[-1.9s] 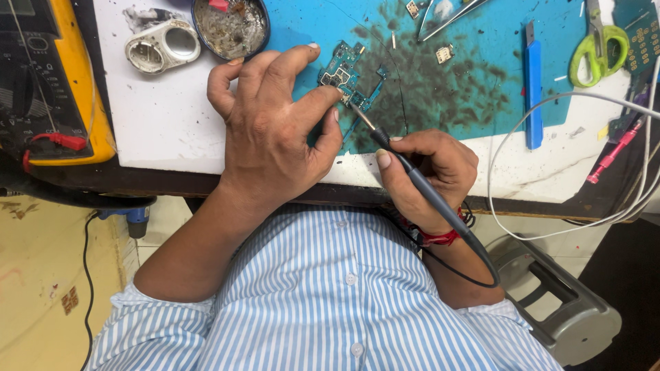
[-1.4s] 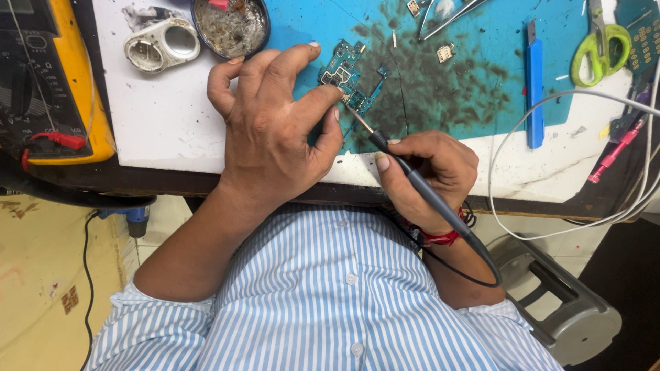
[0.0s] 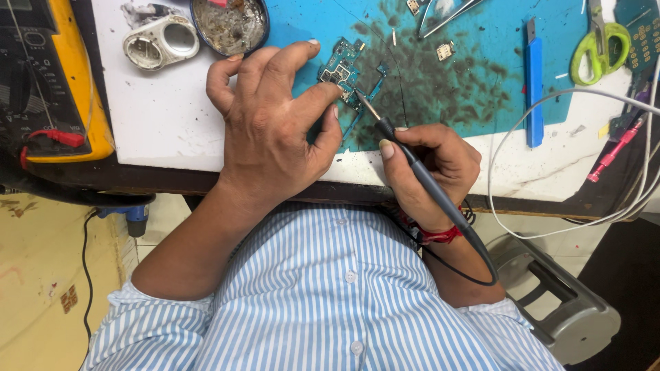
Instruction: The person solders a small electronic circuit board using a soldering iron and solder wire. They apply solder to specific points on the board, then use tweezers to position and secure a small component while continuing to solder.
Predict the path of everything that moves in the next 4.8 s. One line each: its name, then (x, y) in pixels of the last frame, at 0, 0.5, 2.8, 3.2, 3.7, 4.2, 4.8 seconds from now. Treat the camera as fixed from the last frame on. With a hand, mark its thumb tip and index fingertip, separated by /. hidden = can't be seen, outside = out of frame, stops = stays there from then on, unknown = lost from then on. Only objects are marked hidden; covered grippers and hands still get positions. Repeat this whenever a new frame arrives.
grey soldering iron: (425, 177) (426, 176) (444, 186) (437, 180) (422, 184) (416, 188) (415, 186)
blue spool of copper desoldering wick: hidden hidden hidden (313, 120) (323, 135) (327, 142) (343, 164)
left hand: (329, 113)/(329, 99) (328, 113)/(328, 100) outside (328, 131)/(317, 109) (339, 142)/(326, 126) (343, 149)/(330, 134) (354, 177)/(346, 157)
right hand: (390, 143)/(402, 134) (394, 142)/(408, 130) (411, 139)/(425, 130) (408, 138)/(422, 129) (393, 151)/(407, 143) (383, 153)/(400, 146) (382, 150)/(395, 145)

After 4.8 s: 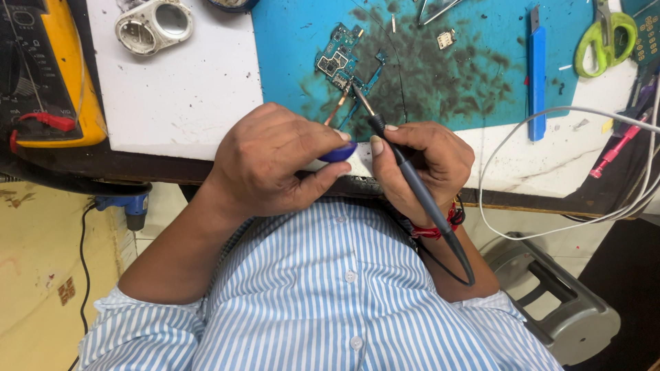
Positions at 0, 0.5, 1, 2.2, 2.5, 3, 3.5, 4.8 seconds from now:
grey soldering iron: (411, 175) (413, 174) (412, 175) (411, 173) (411, 175) (410, 174) (406, 179) (401, 146)
blue spool of copper desoldering wick: (337, 151) (337, 150) (335, 140) (336, 138) (335, 138) (335, 137) (334, 136) (294, 108)
left hand: (349, 165)/(340, 143) (351, 163)/(338, 137) (350, 153)/(321, 129) (354, 152)/(318, 136) (354, 152)/(318, 137) (354, 150)/(319, 136) (352, 151)/(319, 136) (311, 120)/(290, 106)
right hand: (378, 139)/(391, 133) (379, 137)/(393, 131) (378, 139)/(391, 131) (377, 135)/(391, 129) (377, 138)/(390, 130) (373, 138)/(388, 129) (368, 147)/(383, 138) (384, 103)/(391, 64)

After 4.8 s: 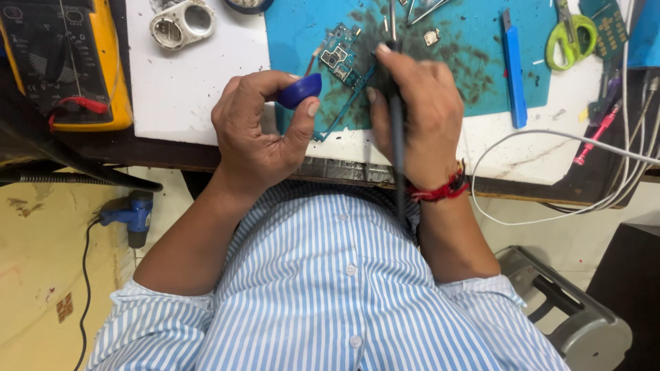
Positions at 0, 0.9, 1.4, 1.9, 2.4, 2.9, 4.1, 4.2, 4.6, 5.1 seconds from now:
grey soldering iron: (397, 129) (432, 143) (409, 160) (404, 156) (411, 154) (407, 156) (404, 158) stops
blue spool of copper desoldering wick: (300, 92) (332, 115) (335, 119) (335, 120) (338, 122) (340, 120) (336, 120) stops
left hand: (315, 103)/(296, 90) (347, 126)/(330, 106) (351, 128)/(335, 115) (350, 128)/(336, 116) (349, 130)/(336, 115) (351, 131)/(337, 110) (350, 128)/(334, 109) (350, 128)/(332, 109) stops
right hand: (380, 92)/(385, 53) (410, 123)/(433, 87) (380, 132)/(396, 121) (373, 128)/(385, 117) (384, 121)/(392, 113) (381, 124)/(391, 115) (375, 126)/(387, 118) (375, 126)/(387, 117) (374, 126)/(386, 117) (368, 125)/(382, 114)

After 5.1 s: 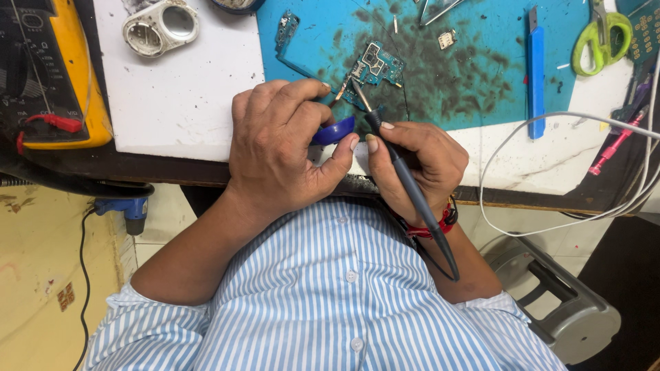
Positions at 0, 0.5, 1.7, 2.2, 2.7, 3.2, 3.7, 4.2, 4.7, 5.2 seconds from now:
right hand: (370, 139)/(386, 129) (373, 137)/(386, 129) (381, 142)/(392, 135) (380, 143)/(391, 136) (380, 146)/(389, 140) (380, 144)/(391, 139) (382, 144)/(392, 140) (383, 146)/(393, 142) (382, 144)/(391, 138) (379, 141)/(391, 134)

